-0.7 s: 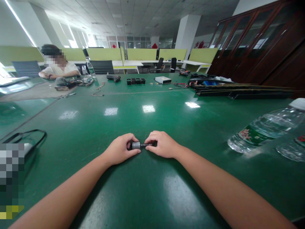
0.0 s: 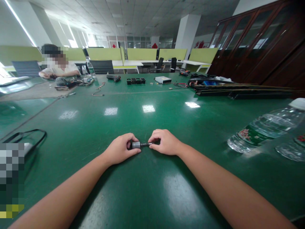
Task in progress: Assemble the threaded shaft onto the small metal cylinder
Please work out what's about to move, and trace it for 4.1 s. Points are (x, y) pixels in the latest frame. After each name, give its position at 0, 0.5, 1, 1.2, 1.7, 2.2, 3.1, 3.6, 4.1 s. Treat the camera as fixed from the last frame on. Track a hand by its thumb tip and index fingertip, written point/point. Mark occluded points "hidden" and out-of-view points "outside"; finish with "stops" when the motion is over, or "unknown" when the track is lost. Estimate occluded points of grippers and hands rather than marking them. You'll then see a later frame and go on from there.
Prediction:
black threaded shaft: (155, 142) (158, 139) (157, 141) (154, 141) (150, 143) stops
right hand: (151, 146)/(149, 145) (154, 143)/(153, 143) (152, 145)/(150, 144) (150, 145)/(145, 140) (148, 146)/(142, 137) (148, 146)/(146, 144) (144, 147)/(141, 144) stops

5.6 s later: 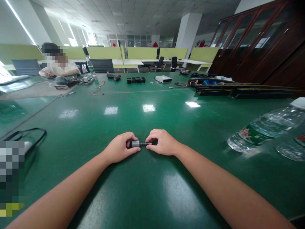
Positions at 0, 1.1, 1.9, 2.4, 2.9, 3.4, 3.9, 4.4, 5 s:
black threaded shaft: (151, 143) (157, 139) (149, 143) stops
right hand: (148, 147)/(146, 145) (153, 143)/(152, 141) (148, 147)/(140, 138) (145, 146)/(141, 141) stops

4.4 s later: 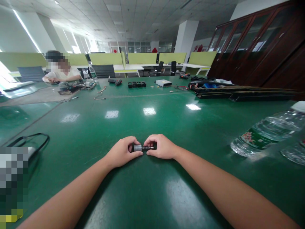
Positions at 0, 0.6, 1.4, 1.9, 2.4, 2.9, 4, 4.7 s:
black threaded shaft: (150, 147) (150, 147) (152, 146) (156, 145) (159, 144) (151, 146) stops
right hand: (148, 153)/(144, 148) (147, 152)/(144, 148) (149, 150)/(147, 148) (153, 149)/(151, 148) (155, 148)/(153, 147) (149, 151)/(143, 143) (146, 150)/(142, 147) (148, 150)/(144, 148)

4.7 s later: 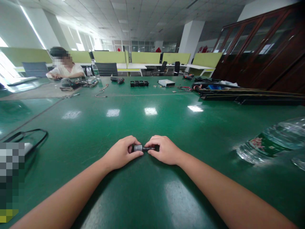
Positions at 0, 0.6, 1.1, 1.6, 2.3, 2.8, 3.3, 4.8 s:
black threaded shaft: (152, 148) (153, 148) (154, 148) (155, 148) (158, 146) (161, 144) (150, 148) (151, 147)
right hand: (150, 152)/(145, 150) (149, 153)/(145, 150) (150, 152)/(147, 150) (152, 151)/(150, 150) (154, 151)/(153, 150) (158, 148)/(156, 147) (151, 151)/(145, 144) (146, 152)/(143, 149)

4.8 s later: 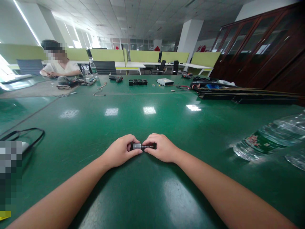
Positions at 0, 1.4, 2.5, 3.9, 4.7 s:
black threaded shaft: (150, 146) (152, 146) (156, 144) (150, 146) (150, 147)
right hand: (146, 150)/(142, 148) (148, 150)/(146, 148) (152, 149)/(150, 147) (151, 151)/(144, 144) (146, 152)/(142, 147)

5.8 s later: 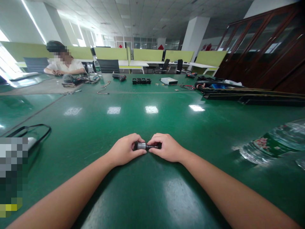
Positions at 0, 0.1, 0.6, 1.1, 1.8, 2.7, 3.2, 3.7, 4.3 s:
black threaded shaft: (155, 146) (155, 146) (156, 146) (157, 146) (160, 144) (161, 143) (156, 145) stops
right hand: (150, 150)/(147, 148) (151, 150)/(148, 148) (152, 150)/(149, 148) (152, 150)/(150, 148) (156, 148)/(155, 147) (156, 147)/(153, 143) (154, 151)/(149, 144) (152, 151)/(148, 146) (149, 150)/(147, 148)

